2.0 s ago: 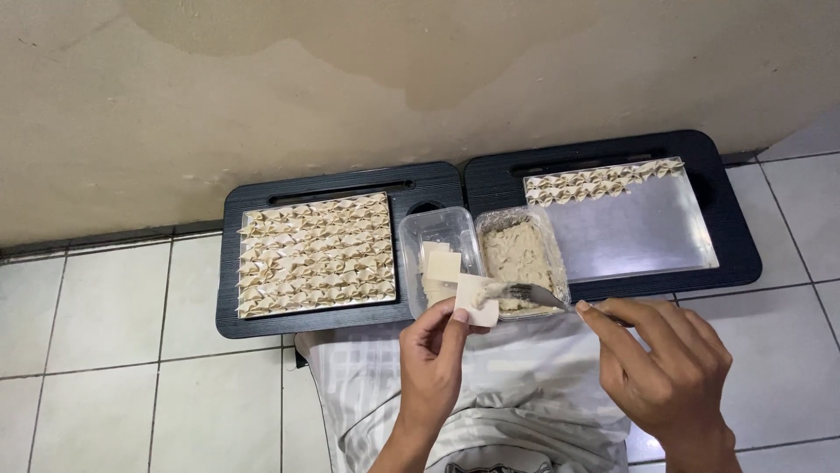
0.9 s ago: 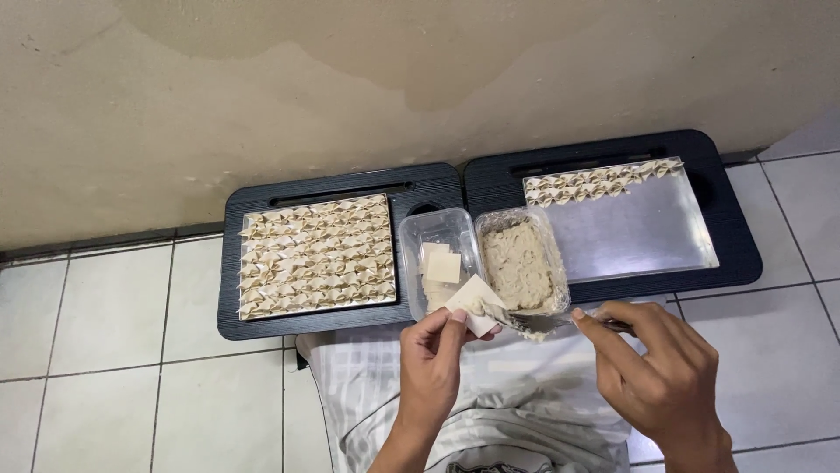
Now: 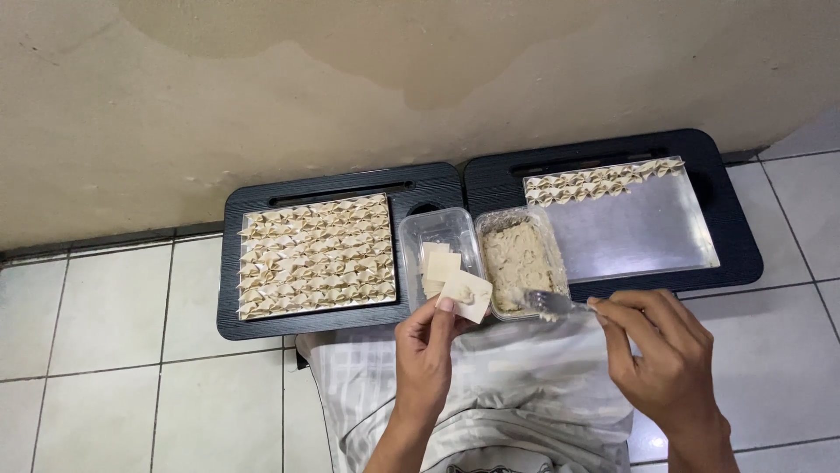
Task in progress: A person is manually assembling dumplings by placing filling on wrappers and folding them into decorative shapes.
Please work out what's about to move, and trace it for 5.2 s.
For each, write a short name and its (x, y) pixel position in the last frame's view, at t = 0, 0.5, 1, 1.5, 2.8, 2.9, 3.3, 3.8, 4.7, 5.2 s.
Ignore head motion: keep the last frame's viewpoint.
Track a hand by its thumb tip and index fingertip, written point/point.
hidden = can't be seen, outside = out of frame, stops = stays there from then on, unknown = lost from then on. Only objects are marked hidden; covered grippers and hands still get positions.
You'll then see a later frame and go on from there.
metal fork: (583, 309) (563, 279) (550, 270) (567, 287) (552, 309) (552, 309) (560, 311) stops
square dumpling wrapper with filling: (466, 296) (464, 297) (466, 298) (467, 295) (476, 306) stops
left hand: (449, 304)/(474, 303) (445, 300)/(471, 297) (449, 300)/(475, 304) (455, 298)/(477, 300) (460, 312)/(483, 310) (459, 313)/(483, 309) (464, 320)/(482, 312) (463, 315)/(484, 323) (466, 311)/(479, 337) (463, 310)/(475, 344)
right hand: (613, 317)/(598, 305) (589, 289)/(579, 282) (565, 274)/(554, 268) (588, 298)/(577, 290) (581, 321)/(573, 313) (583, 322)/(572, 314) (594, 320)/(580, 314) (603, 321)/(588, 303) (609, 329)/(578, 316) (598, 328)/(583, 323)

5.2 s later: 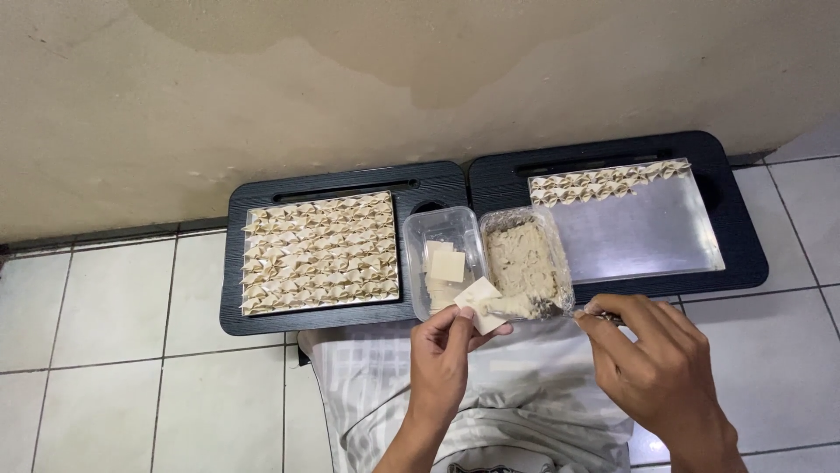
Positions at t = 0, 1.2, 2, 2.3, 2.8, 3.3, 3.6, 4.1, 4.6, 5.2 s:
metal fork: (570, 313) (567, 315) (567, 287) (566, 289) (583, 306) stops
left hand: (468, 309)/(479, 343) (463, 305)/(479, 336) (454, 305)/(475, 300) (455, 304)/(471, 298) (469, 301)/(491, 291) (480, 309)/(488, 322) (455, 308)/(464, 274) (480, 317)/(479, 293) (478, 310)/(484, 296) (479, 312)/(485, 301)
right hand: (603, 329)/(587, 323) (598, 328)/(589, 321) (588, 287)/(577, 284) (576, 293)/(568, 285) (530, 326)/(535, 322) (493, 326)/(487, 318) (498, 318)/(501, 313) (496, 306)/(502, 303) (493, 306)/(502, 302) (492, 303)/(500, 288)

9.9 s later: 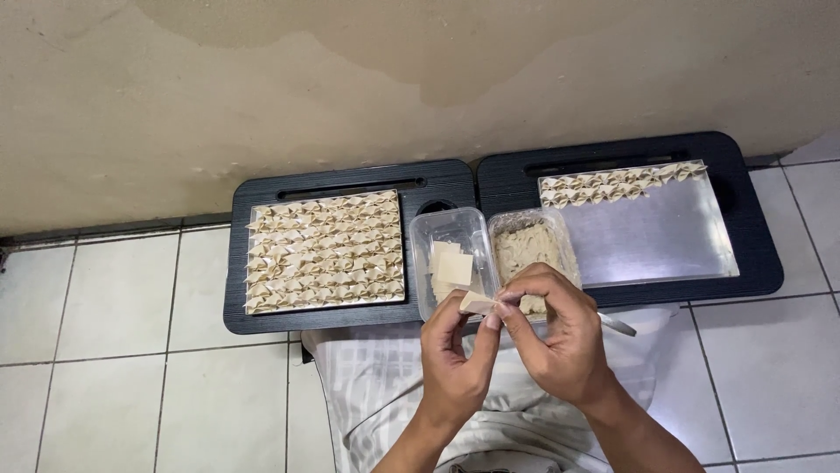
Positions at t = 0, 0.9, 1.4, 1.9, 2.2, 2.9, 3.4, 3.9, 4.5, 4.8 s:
square dumpling wrapper with filling: (482, 304) (484, 306) (487, 307) (491, 317) (492, 322) (499, 329) (498, 335) (504, 336) stops
left hand: (497, 319)/(504, 308) (492, 319)/(495, 312) (479, 327)/(469, 306) (484, 337)/(476, 323) (482, 343)/(478, 329) (492, 351)/(496, 339) (489, 349)/(496, 339) (485, 356)/(508, 343) (489, 348)/(495, 345) (485, 348)/(492, 343)
right hand: (502, 313)/(505, 301) (502, 316)/(503, 306) (508, 315)/(509, 294) (512, 320)/(515, 301) (513, 323)/(513, 306) (517, 324)/(521, 307) (515, 331)/(519, 314) (519, 330)/(518, 315) (522, 339)/(519, 322) (514, 341)/(514, 325)

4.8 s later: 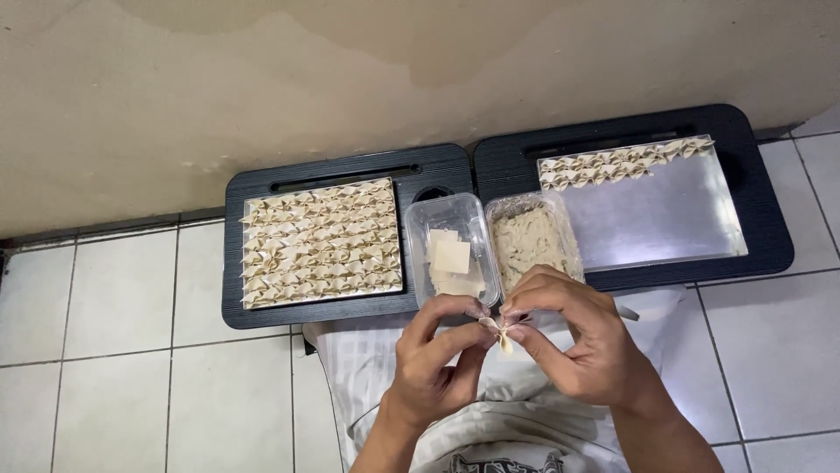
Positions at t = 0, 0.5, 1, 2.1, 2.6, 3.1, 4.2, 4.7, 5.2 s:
square dumpling wrapper with filling: (501, 332) (496, 332) (486, 318) (473, 317) (473, 324) (470, 322) (474, 331) (479, 335) (486, 341)
left hand: (482, 342)/(489, 338) (489, 335)/(470, 327) (489, 328)/(479, 320) (478, 327)/(464, 319) (481, 334)/(465, 331) (474, 334)/(463, 327) (474, 336)/(463, 330) (474, 337)/(465, 330) (480, 345)/(474, 337)
right hand: (512, 335)/(510, 318) (511, 338)/(509, 320) (506, 331)/(512, 302) (495, 344)/(497, 339) (499, 340)/(493, 327) (514, 340)/(493, 331) (495, 341)/(490, 341) (498, 341)/(507, 325) (500, 347)/(510, 329)

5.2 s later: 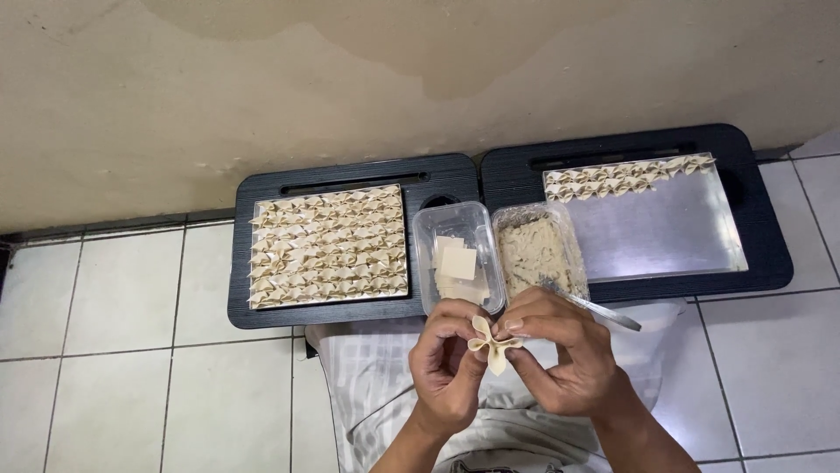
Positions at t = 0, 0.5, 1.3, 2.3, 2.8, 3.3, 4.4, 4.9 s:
square dumpling wrapper with filling: (492, 344) (496, 345) (499, 343) (500, 342) (500, 346) (498, 346) (509, 315) (558, 301)
left hand: (486, 348)/(481, 340) (487, 349)/(483, 337) (491, 343)/(490, 336) (494, 345)/(492, 338) (493, 347)/(487, 339) (492, 349)/(489, 342) (513, 333)/(489, 284) (528, 339)/(512, 280)
right hand: (506, 351)/(517, 333) (501, 348)/(517, 334) (510, 349)/(522, 324) (505, 348)/(527, 321) (504, 346)/(526, 329) (503, 346)/(527, 332) (523, 317)/(520, 308) (577, 306)/(575, 300)

